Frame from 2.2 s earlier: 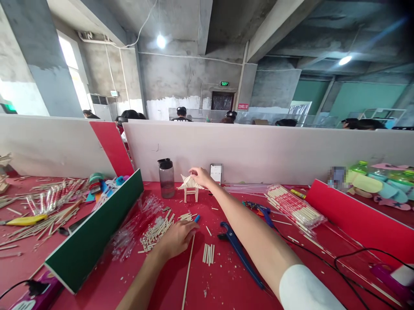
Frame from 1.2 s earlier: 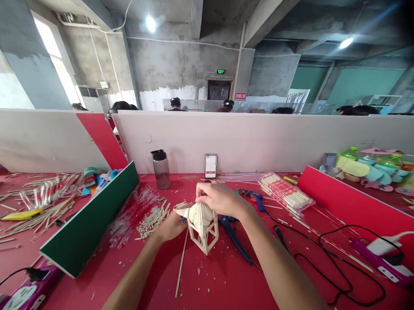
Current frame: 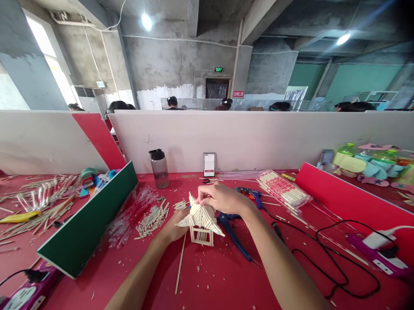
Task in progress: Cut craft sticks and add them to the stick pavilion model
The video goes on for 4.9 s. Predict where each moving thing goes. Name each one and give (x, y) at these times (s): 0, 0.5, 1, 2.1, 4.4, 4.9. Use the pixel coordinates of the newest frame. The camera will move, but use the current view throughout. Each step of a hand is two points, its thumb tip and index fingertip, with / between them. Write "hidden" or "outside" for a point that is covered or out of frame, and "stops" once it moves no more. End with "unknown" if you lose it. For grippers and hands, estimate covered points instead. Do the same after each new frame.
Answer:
wooden stick pavilion model: (201, 222) (199, 223) (199, 228) (200, 234) stops
left hand: (197, 220)/(197, 224) (193, 223)/(194, 226) (189, 228)/(190, 231) (192, 256)/(196, 251) unknown
right hand: (201, 203)/(201, 204) (201, 204)/(201, 205) (199, 211)/(200, 212) (200, 219)/(193, 217) stops

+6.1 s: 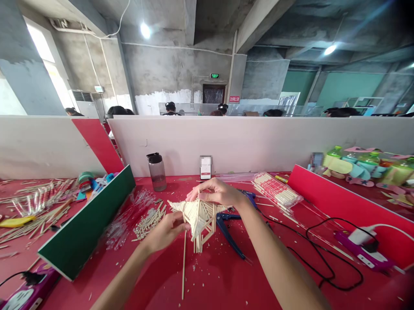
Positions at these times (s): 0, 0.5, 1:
wooden stick pavilion model: (199, 220) (185, 173) hidden
left hand: (190, 222)/(191, 226) (183, 182)/(183, 182) unknown
right hand: (198, 196)/(189, 200) (216, 174)/(211, 176) (202, 202)/(198, 205)

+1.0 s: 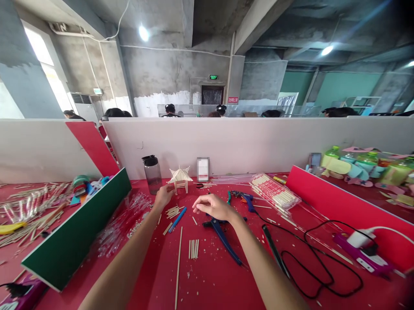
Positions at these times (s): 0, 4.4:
white charger with cable: (360, 239) (342, 207)
right hand: (197, 206)/(194, 209) (363, 211)/(349, 203)

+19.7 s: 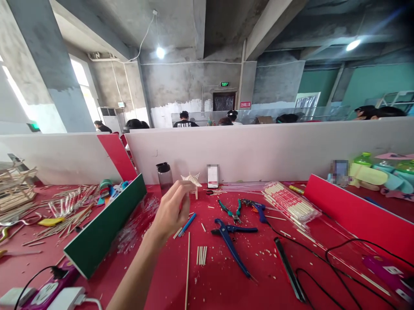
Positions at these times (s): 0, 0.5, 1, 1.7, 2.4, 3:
long wooden craft stick: (188, 270) (188, 270) (188, 270) (183, 278) (209, 208) (209, 208)
left hand: (185, 199)/(194, 194) (179, 225)/(189, 219) (188, 237)/(193, 240) (188, 248)/(194, 230) (201, 243)/(198, 237) (201, 251)/(207, 236)

